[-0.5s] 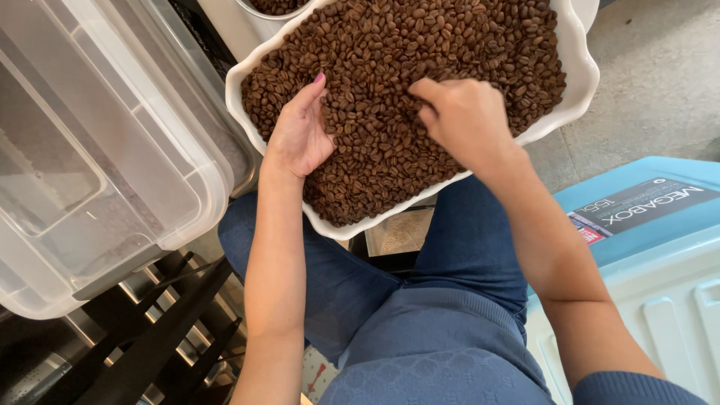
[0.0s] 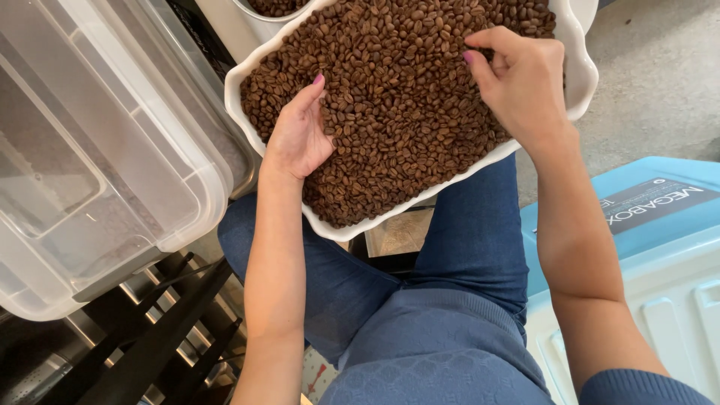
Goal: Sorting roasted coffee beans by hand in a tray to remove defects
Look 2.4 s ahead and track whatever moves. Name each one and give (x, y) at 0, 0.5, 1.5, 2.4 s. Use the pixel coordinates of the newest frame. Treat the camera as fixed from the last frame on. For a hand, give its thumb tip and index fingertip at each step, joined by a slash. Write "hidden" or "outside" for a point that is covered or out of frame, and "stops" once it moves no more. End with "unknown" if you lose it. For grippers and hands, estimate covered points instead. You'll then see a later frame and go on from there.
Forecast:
right hand: (468, 53)/(467, 48) (459, 44)/(458, 49) (511, 63)/(492, 73) (418, 81)/(411, 78)

